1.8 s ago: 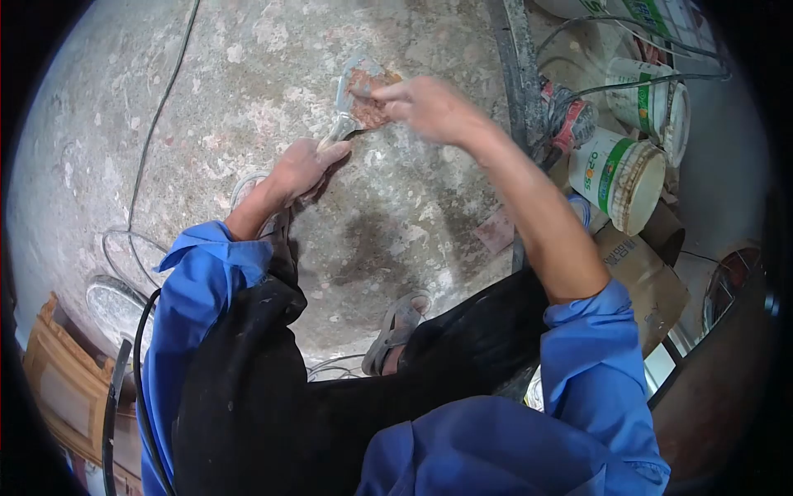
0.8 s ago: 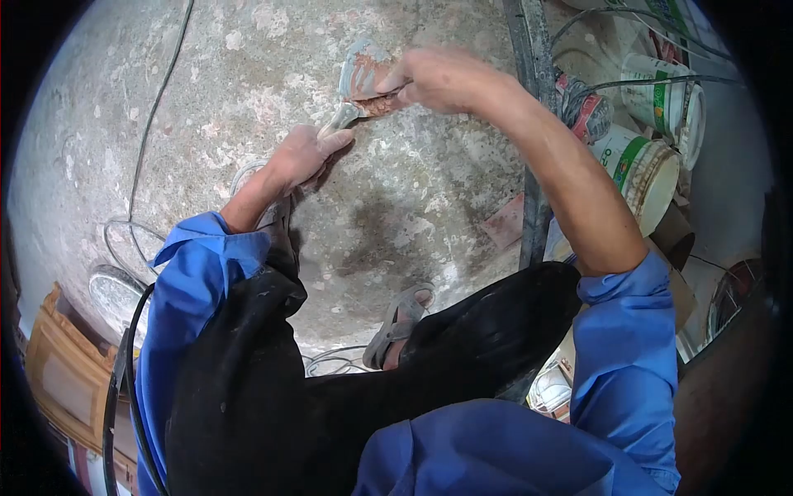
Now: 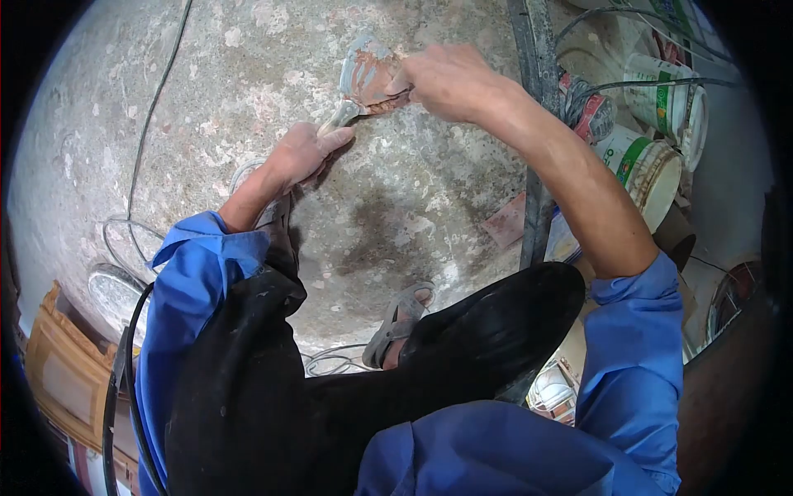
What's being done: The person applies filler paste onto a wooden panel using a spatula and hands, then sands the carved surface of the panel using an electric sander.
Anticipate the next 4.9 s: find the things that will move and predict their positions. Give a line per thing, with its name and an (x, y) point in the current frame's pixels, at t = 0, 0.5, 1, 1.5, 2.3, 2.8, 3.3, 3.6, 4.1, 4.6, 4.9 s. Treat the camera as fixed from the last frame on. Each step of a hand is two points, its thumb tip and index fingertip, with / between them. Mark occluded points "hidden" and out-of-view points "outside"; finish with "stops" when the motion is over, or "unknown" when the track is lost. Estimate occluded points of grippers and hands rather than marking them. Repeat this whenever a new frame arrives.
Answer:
narrow spatula: (396, 94) (413, 81) (423, 93) (413, 113) (429, 123) hidden hidden hidden hidden hidden hidden
right hand: (410, 86)/(398, 90) (433, 84)/(414, 78) (442, 113)/(428, 93) (427, 131)/(421, 113) (426, 246)/(439, 143) unknown

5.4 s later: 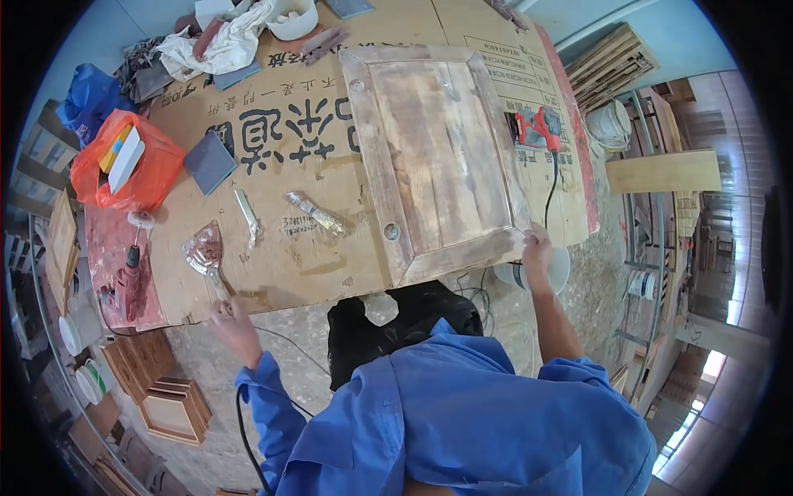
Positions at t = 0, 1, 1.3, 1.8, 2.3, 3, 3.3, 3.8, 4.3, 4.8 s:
carved wooden panel: (434, 159) (429, 160) (432, 160) (459, 130) (553, 149) (515, 157) (509, 156) (512, 153) stops
red and grey electric sander: (535, 129) (529, 127) (534, 131) (572, 268) (584, 272) (583, 290) (554, 233) (563, 170) (570, 125) (557, 219)
left hand: (236, 296)/(229, 301) (423, 272)/(403, 279) (413, 277)/(402, 283) (442, 248)/(427, 252) (611, 254)/(624, 234) (524, 223)/(535, 204) (478, 196)/(489, 169) (475, 197)/(486, 164) stops
right hand: (527, 237)/(526, 226) (531, 121)/(541, 106) (543, 131)/(550, 120) (585, 262)/(593, 252) (597, 273)/(603, 264) (596, 283)/(603, 278) (575, 228)/(578, 225) (581, 161)/(584, 160) (584, 115)/(582, 118) (574, 206)/(572, 203)

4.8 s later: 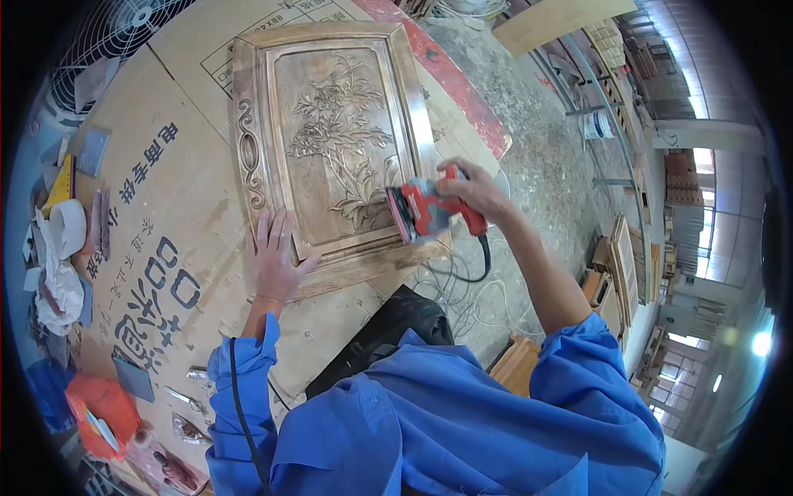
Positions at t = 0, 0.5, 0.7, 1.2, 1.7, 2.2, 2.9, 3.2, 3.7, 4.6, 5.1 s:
red and grey electric sander: (431, 207) (433, 163) (420, 55) (364, 30) (295, 34) (399, 34) (283, 45) (272, 75) (275, 240) (426, 237) (446, 273)
left hand: (314, 258)/(291, 214) (315, 257)/(289, 213) (316, 258)/(289, 216) (316, 257)/(288, 215) (317, 255)/(288, 215) (317, 254)/(288, 214) (305, 255)/(274, 217) (294, 247)/(266, 218) (276, 237)/(249, 217) (282, 240)/(254, 218) (337, 272)/(307, 254)
right hand: (441, 187)/(440, 175) (444, 144)/(432, 126) (422, 41)/(408, 28) (359, 16)/(340, 12) (282, 23)/(275, 27) (389, 18)/(380, 16) (247, 38)/(265, 20) (239, 71)/(261, 51) (264, 230)/(264, 203) (427, 255)/(413, 248) (452, 268)/(454, 243)

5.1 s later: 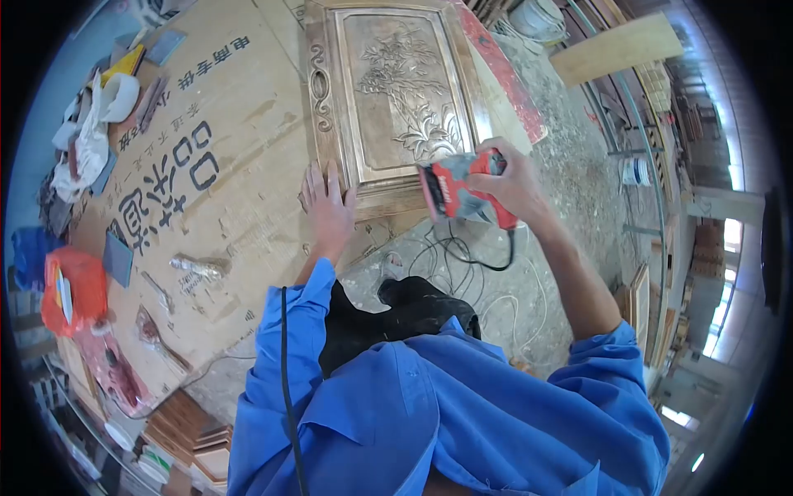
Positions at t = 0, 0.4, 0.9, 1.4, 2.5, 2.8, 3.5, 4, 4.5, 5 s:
red and grey electric sander: (465, 188) (367, 151) (351, 43) (355, 54) (462, 159) (487, 160) (473, 161) (461, 106) (439, 25) outside
left hand: (355, 191)/(332, 162) (337, 173)/(324, 137) (336, 158)/(324, 122) (336, 159)/(325, 124) (330, 155)/(323, 124) (330, 156)/(323, 125) (347, 134)/(329, 105) stops
right hand: (472, 182)/(477, 161) (381, 134)/(386, 121) (359, 17)/(365, 18) (366, 33)/(368, 31) (467, 148)/(448, 140) (495, 154)/(482, 140) (470, 153)/(484, 137) (459, 96)/(471, 86) (432, 17)/(435, 6) (406, 10)/outside

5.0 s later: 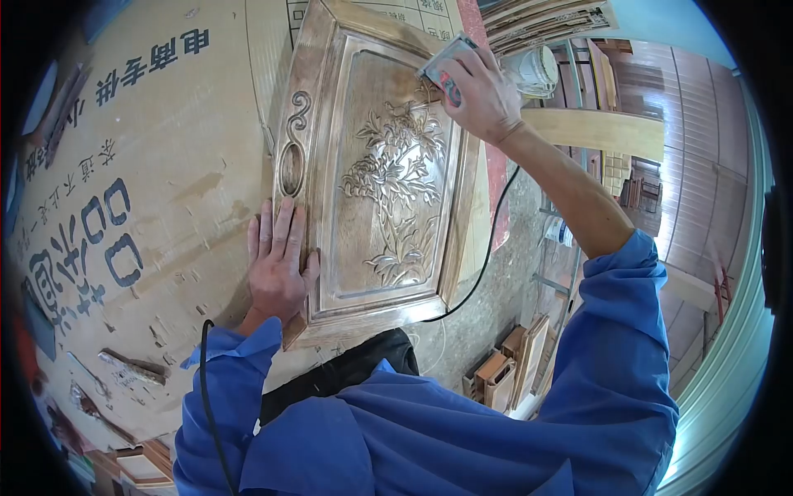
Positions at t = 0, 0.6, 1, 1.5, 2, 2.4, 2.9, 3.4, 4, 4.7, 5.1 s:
red and grey electric sander: (449, 69) (419, 52) (468, 116) (396, 81) (401, 84) (394, 79) (409, 89) (447, 78) (424, 104) (391, 144) (369, 203)
right hand: (451, 91)/(441, 69) (431, 73)/(420, 57) (479, 112)/(482, 86) (402, 64)/(416, 46) (398, 74)/(406, 47) (402, 72)/(389, 42) (426, 77)/(409, 56) (446, 61)/(447, 42) (429, 86)/(423, 57) (393, 133)/(395, 101) (380, 196)/(378, 155)

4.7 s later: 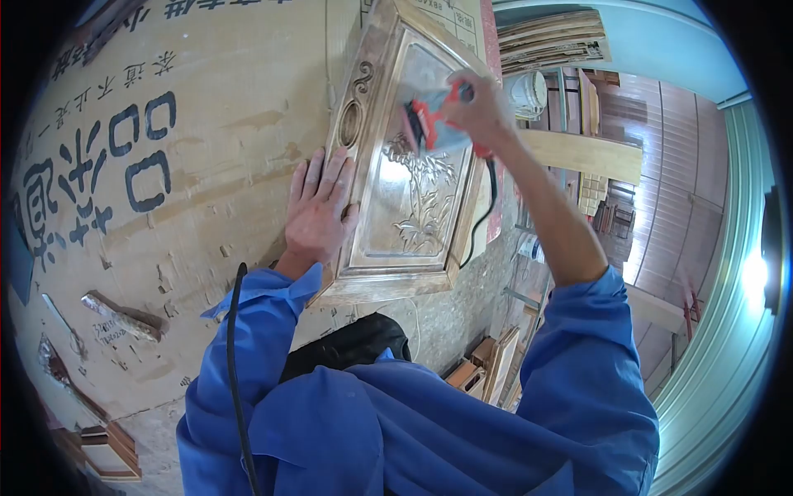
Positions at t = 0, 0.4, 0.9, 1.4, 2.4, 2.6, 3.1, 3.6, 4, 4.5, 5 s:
red and grey electric sander: (440, 120) (419, 163) (424, 196) (418, 194) (423, 232) (427, 227) (413, 232) (402, 223) (411, 280) (403, 268) (422, 224)
left hand: (352, 203)/(351, 158) (354, 204)/(352, 159) (354, 206)/(354, 161) (351, 216)/(352, 172) (353, 218)/(352, 176) unknown
right hand: (445, 111)/(447, 87) (431, 157)/(433, 124) (434, 192)/(443, 173) (429, 189)/(437, 171) (430, 224)/(438, 199) (437, 228)/(444, 204) (428, 228)/(429, 203) (418, 224)/(419, 198) (422, 274)/(422, 248) (418, 254)/(418, 230) (426, 226)/(434, 203)

